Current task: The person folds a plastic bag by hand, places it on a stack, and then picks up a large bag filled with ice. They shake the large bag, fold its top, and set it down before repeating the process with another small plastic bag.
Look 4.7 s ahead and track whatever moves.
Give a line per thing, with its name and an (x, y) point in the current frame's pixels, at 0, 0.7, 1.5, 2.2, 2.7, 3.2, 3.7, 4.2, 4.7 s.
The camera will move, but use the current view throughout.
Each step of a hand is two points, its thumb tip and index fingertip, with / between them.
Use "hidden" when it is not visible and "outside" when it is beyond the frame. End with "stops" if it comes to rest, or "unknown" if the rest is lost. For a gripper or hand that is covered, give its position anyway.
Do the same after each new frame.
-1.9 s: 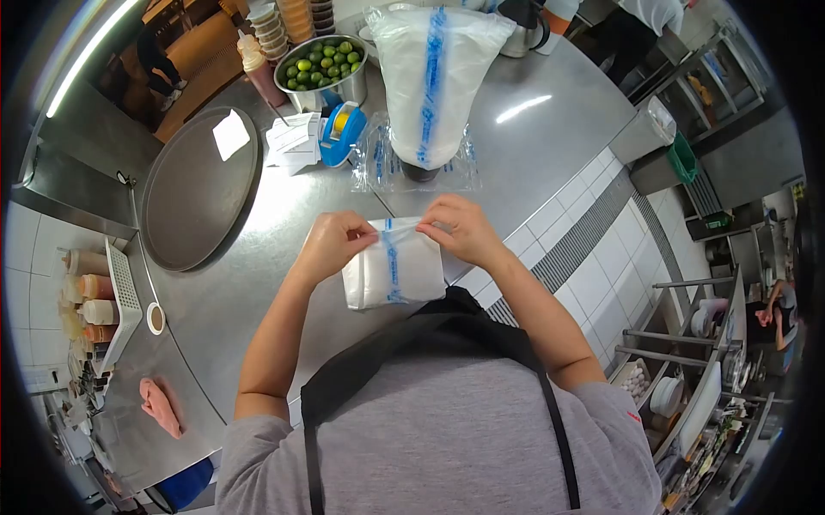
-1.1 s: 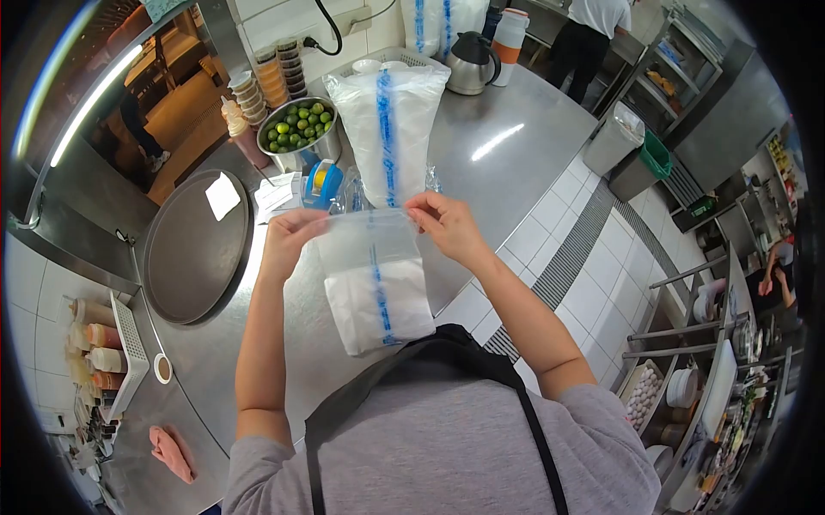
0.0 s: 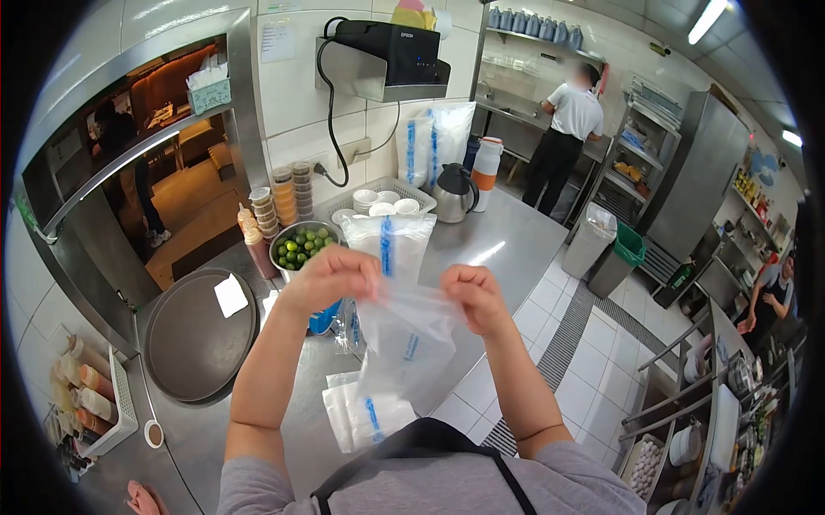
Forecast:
tall bundle of nested plastic bags: (388, 247) (388, 247) (390, 255) (391, 264) stops
clear plastic bag with blue stripe: (405, 340) (389, 272) (393, 261) hidden hidden hidden hidden hidden hidden
clear plastic bag with blue stripe: hidden hidden hidden hidden (368, 406) (363, 380) (365, 343) (404, 319) (405, 268)
left hand: (373, 303)/(369, 304) (358, 244)/(367, 247) (392, 322)/(391, 293) (352, 411)/(346, 399) (356, 413)/(355, 403) (347, 353)/(343, 345) (351, 320)/(346, 315) (349, 250)/(358, 261) (360, 217)/(351, 225)
right hand: (443, 290)/(446, 295) (419, 239)/(411, 242) (384, 307)/(409, 269) (393, 418)/(386, 406) (385, 414)/(386, 409) (383, 359)/(384, 355) (396, 333)/(400, 334) (449, 250)/(452, 257) (427, 201)/(428, 205)

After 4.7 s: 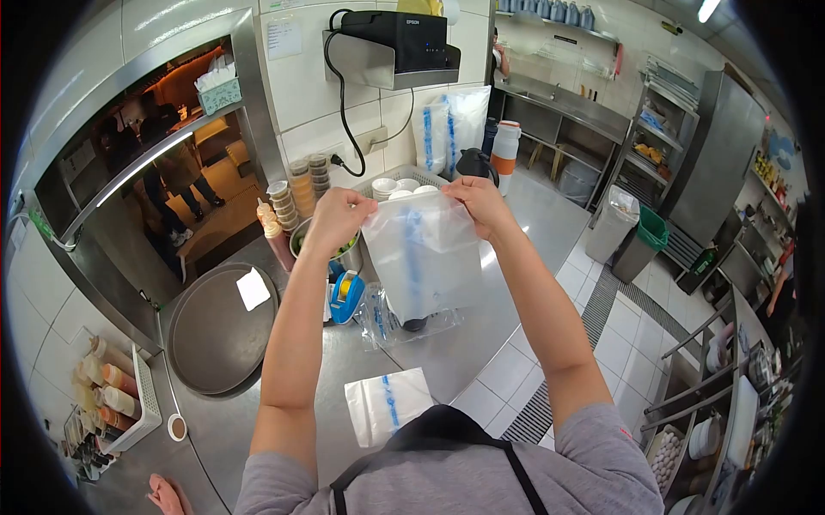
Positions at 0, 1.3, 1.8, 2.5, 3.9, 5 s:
tall bundle of nested plastic bags: (412, 251) (404, 230) (405, 251) (422, 249) (404, 245) (408, 248)
clear plastic bag with blue stripe: (423, 255) (402, 213) (403, 247) hidden hidden hidden
left hand: (375, 205)/(367, 214) (413, 293)/(408, 258) (413, 309)/(412, 285) (402, 195)/(403, 187) (406, 282)/(400, 258) (168, 485)/(165, 488)
right hand: (443, 187)/(444, 190) (402, 275)/(435, 230) (405, 299)/(433, 256) (425, 199)/(431, 180) (404, 288)/(433, 247) (393, 348)/(385, 344)

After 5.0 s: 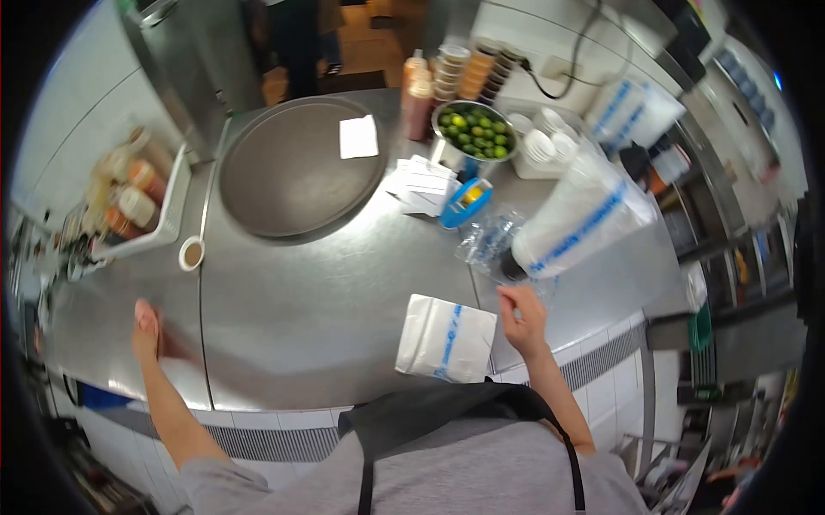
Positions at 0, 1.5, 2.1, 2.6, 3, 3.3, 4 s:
pink cloth: (147, 322) (595, 301) stops
clear plastic bag with blue stripe: hidden (483, 339) (493, 299) (547, 271) (581, 362) (595, 370) (571, 242)
left hand: (150, 312)/(145, 312) (471, 312)/(480, 295) (486, 288)/(487, 251) (571, 216)/(565, 205) (606, 300)/(577, 283) (607, 288)/(573, 288) (580, 140)/(577, 144)
right hand: (504, 299)/(501, 290) (516, 320)/(516, 315) (531, 303)/(539, 291) (597, 271)/(593, 268) (657, 329)/(641, 337) (671, 360)/(653, 362) (644, 205)/(635, 202)

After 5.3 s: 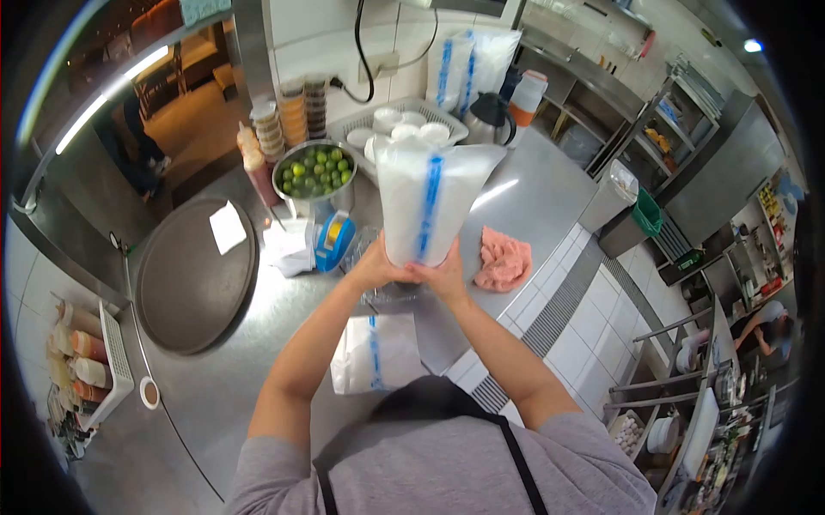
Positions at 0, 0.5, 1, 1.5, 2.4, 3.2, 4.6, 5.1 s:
clear plastic bag with blue stripe: hidden hidden (376, 345) (377, 300) (452, 244) (429, 173) (426, 213) hidden
left hand: (415, 279)/(411, 229) (359, 308)/(349, 275) (353, 326)/(352, 313) (352, 268)/(353, 261) (413, 169)/(414, 176) (379, 190)/(384, 194) (401, 289)/(394, 220) (432, 150)/(430, 156)
right hand: (407, 264)/(437, 222) (422, 320)/(433, 293) (402, 316)/(403, 315) (447, 270)/(442, 263) (511, 184)/(510, 191) (460, 193)/(447, 195) (435, 269)/(456, 226) (446, 155)/(448, 148)

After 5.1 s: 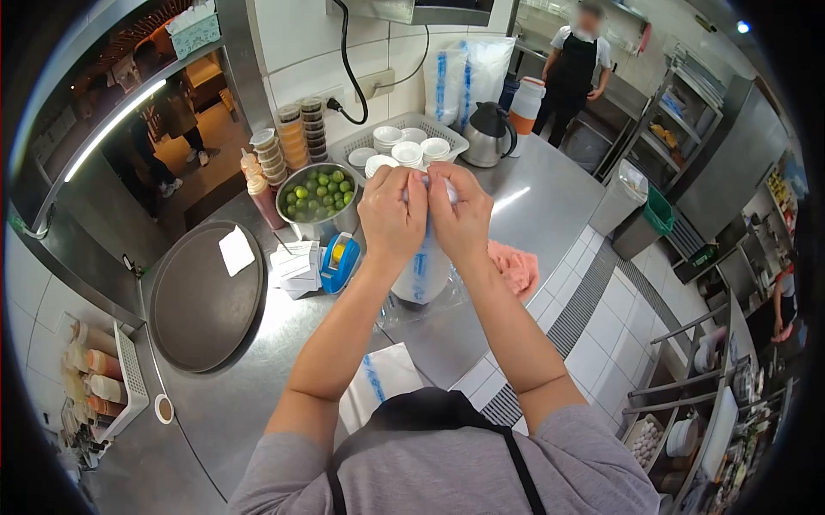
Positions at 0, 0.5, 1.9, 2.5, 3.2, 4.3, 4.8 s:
stack of flat folded plastic bags: (376, 384) (376, 384) (376, 384) (376, 384) (376, 384) (376, 384) (398, 369)
clear plastic bag with blue stripe: hidden hidden (381, 381) (389, 366) (413, 266) (420, 227) hidden
left hand: (417, 172)/(418, 178) (418, 191)/(396, 175) (361, 356)/(362, 348) (374, 299)/(341, 302) (389, 160)/(389, 168) (420, 298)/(402, 247) (371, 371)/(366, 351)
right hand: (433, 176)/(435, 168) (425, 190)/(439, 174) (402, 352)/(402, 346) (404, 337)/(409, 333) (474, 171)/(467, 178) (405, 290)/(429, 242) (420, 375)/(421, 362)

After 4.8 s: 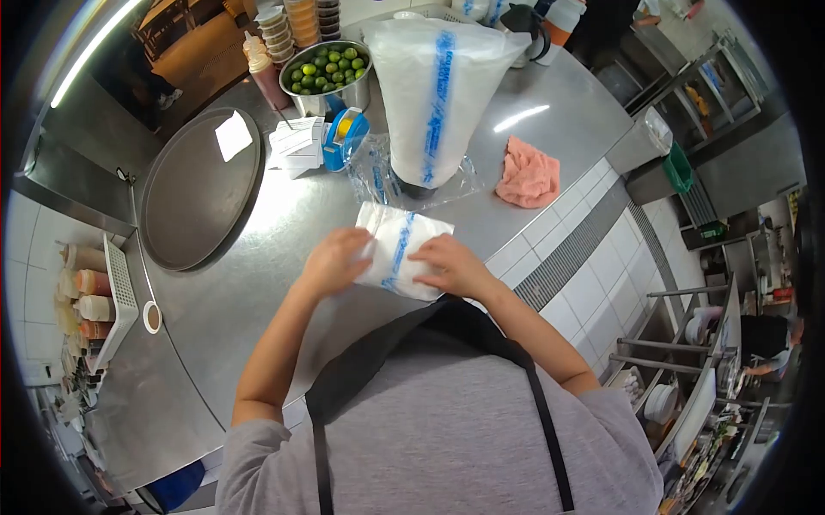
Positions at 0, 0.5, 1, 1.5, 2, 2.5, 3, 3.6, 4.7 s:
stack of flat folded plastic bags: (402, 251) (406, 275) (390, 279) stops
clear plastic bag with blue stripe: hidden (404, 264) (390, 221) (428, 245) (458, 151) (441, 119) (440, 58) (448, 57) (444, 84)
left hand: (370, 257)/(367, 233) (399, 279)/(399, 249) (366, 183)/(363, 182) (420, 186)/(383, 188) (422, 35)/(413, 46) (384, 52)/(397, 54) (367, 94)/(377, 99) (429, 78)/(401, 57) (440, 102)/(410, 71)
right hand: (425, 265)/(427, 250) (414, 266)/(414, 261) (439, 193)/(436, 186) (494, 230)/(495, 227) (548, 61)/(549, 67) (487, 64)/(473, 66) (494, 92)/(490, 92) (440, 84)/(468, 59) (420, 128)/(465, 75)

